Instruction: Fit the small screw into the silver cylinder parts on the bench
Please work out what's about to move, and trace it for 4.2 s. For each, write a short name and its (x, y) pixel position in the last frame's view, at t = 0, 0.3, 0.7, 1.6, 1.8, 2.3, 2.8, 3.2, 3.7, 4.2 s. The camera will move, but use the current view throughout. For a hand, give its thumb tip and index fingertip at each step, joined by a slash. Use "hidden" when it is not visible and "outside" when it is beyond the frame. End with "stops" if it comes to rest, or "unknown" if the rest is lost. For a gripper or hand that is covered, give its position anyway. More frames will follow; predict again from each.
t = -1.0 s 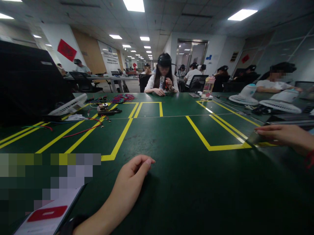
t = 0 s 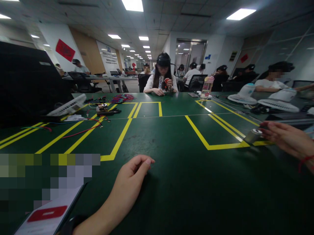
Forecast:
silver metal cylinder: (253, 136) (251, 137) (252, 136) (252, 138) (253, 138) (252, 138) (226, 149) (185, 167) (173, 188) (178, 189)
left hand: (152, 159)/(154, 164) (152, 160)/(155, 164) (152, 160)/(156, 164) (152, 160)/(155, 164) (152, 160)/(156, 164) (152, 160)/(155, 164) (152, 160)/(156, 165) (153, 160)/(156, 164) (158, 178)/(165, 165) (175, 203)/(180, 174)
right hand: (266, 129)/(261, 124) (253, 128)/(248, 127) (256, 129)/(250, 127) (256, 132)/(254, 131) (256, 131)/(253, 130) (259, 133)/(255, 130) unknown

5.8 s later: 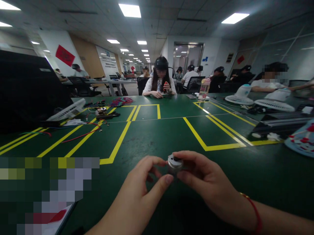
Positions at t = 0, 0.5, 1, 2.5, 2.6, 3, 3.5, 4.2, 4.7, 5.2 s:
silver metal cylinder: (174, 165) (170, 176) (169, 178) hidden hidden (249, 132) (249, 132) (249, 132) (250, 131) (171, 172)
small black screw: (176, 159) (170, 170) (169, 175) (166, 186) stops
right hand: (180, 175)/(174, 157) (175, 186)/(168, 171) (173, 189)/(168, 170) unknown

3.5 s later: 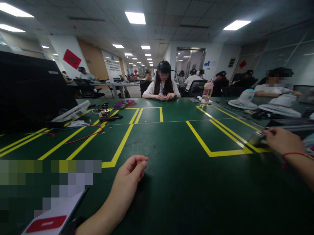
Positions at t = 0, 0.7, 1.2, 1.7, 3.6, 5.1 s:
silver metal cylinder: (256, 138) (256, 139) (257, 138) (176, 180) (254, 136) (251, 140)
left hand: (147, 161)/(148, 159) (146, 161)/(148, 161) (148, 162)/(149, 162) (153, 165)/(154, 164) (146, 161)/(154, 166) (146, 162)/(155, 168)
right hand: (263, 131)/(264, 133) (259, 131)/(262, 133) (249, 135)/(258, 133) (178, 194)/(173, 176) (237, 132)/(245, 125) (248, 125)/(250, 126)

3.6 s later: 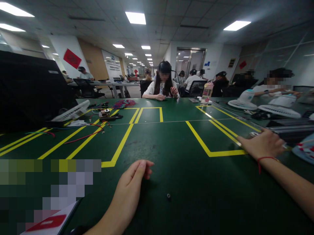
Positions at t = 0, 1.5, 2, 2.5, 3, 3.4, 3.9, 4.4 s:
silver metal cylinder: (253, 136) (250, 140) (250, 139) (250, 139) (250, 138) (184, 165) (174, 186) (176, 187)
small black screw: (168, 196) hidden hidden hidden hidden hidden (175, 183) (174, 187)
left hand: (146, 160)/(153, 165) (145, 161)/(155, 167) (145, 162)/(154, 168) (145, 163)/(154, 169) (146, 162)/(155, 169) (149, 163)/(156, 170) (162, 181)/(167, 174) (167, 175)/(170, 177)
right hand: (236, 133)/(245, 126) (247, 126)/(249, 126) (253, 130)/(257, 131) unknown

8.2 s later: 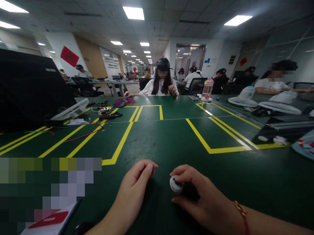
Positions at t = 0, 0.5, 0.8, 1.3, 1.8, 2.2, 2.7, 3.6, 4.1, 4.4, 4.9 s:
silver metal cylinder: (176, 185) (178, 184) (181, 181) (196, 155) (243, 133) (243, 134) (243, 134) (241, 134) (228, 130) (176, 176) (176, 181)
small black screw: (177, 182) (174, 186) (173, 188) (171, 192) (171, 192) hidden hidden hidden hidden hidden hidden
left hand: (153, 165)/(158, 168) (177, 181)/(181, 179) (168, 176)/(172, 175) (158, 169)/(165, 167) (151, 162)/(154, 163) (151, 163)/(155, 166) (152, 164)/(157, 168) (152, 164)/(157, 169) (153, 164)/(157, 169) (153, 164)/(158, 169) (175, 178)/(180, 175)
right hand: (181, 202)/(177, 184) (179, 200)/(176, 176) (184, 194)/(177, 175) (196, 160)/(197, 147) (232, 131)/(247, 125) (174, 189)/(171, 185) (246, 126)/(248, 129) (245, 128)/(244, 127) (224, 132)/(231, 126) (179, 187)/(177, 172) (177, 194)/(177, 167)

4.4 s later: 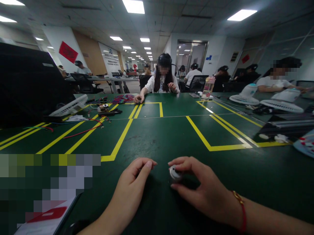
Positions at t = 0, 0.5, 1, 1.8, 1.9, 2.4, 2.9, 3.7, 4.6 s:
silver metal cylinder: (175, 174) (175, 179) (180, 178) (247, 129) (247, 129) (244, 132) (244, 132) (247, 130) (173, 179)
small black screw: hidden hidden (172, 185) (169, 187) (169, 187) hidden hidden hidden (173, 175)
left hand: (152, 161)/(156, 167) (174, 175)/(179, 173) (169, 186)/(171, 183) (152, 162)/(155, 162) (152, 161)/(155, 162) (152, 162)/(155, 163) (153, 162)/(156, 164) (153, 163)/(156, 165) (168, 172)/(176, 167)
right hand: (178, 185)/(176, 170) (176, 192)/(176, 165) (181, 191)/(177, 172) (238, 128)/(250, 124) (229, 128)/(243, 119) (194, 148)/(190, 146) (247, 124)/(250, 126) (240, 130)/(251, 126) (177, 195)/(176, 165)

